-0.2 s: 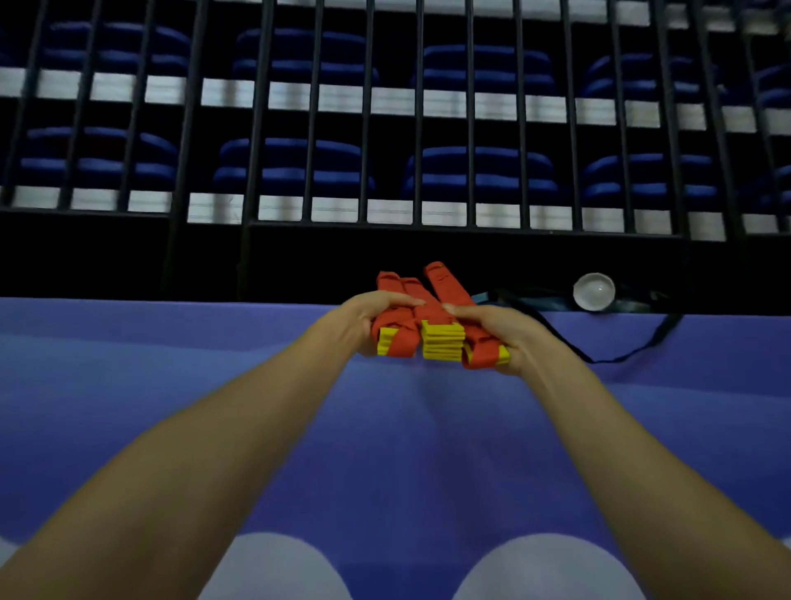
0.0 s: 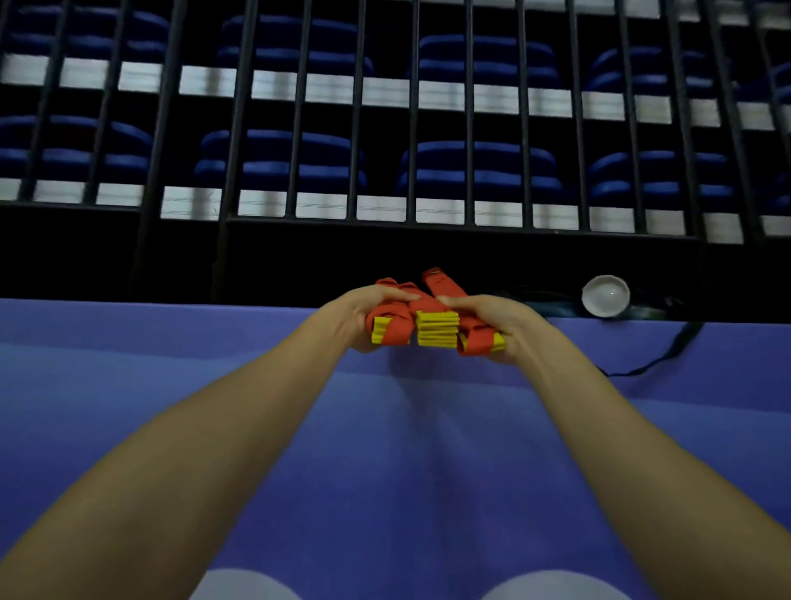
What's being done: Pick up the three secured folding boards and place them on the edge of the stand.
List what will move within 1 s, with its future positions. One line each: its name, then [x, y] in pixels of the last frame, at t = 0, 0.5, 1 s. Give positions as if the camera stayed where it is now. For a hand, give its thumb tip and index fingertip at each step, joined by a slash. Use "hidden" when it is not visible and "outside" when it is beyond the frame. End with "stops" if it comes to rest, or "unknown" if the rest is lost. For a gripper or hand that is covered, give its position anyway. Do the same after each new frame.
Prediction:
bundle of yellow folding boards with red straps: [436, 324] [437, 285] [430, 283]
left hand: [423, 306]/[416, 314] [390, 250]/[397, 262] [416, 290]/[418, 260]
right hand: [433, 303]/[429, 307] [469, 276]/[460, 291] [459, 297]/[448, 264]

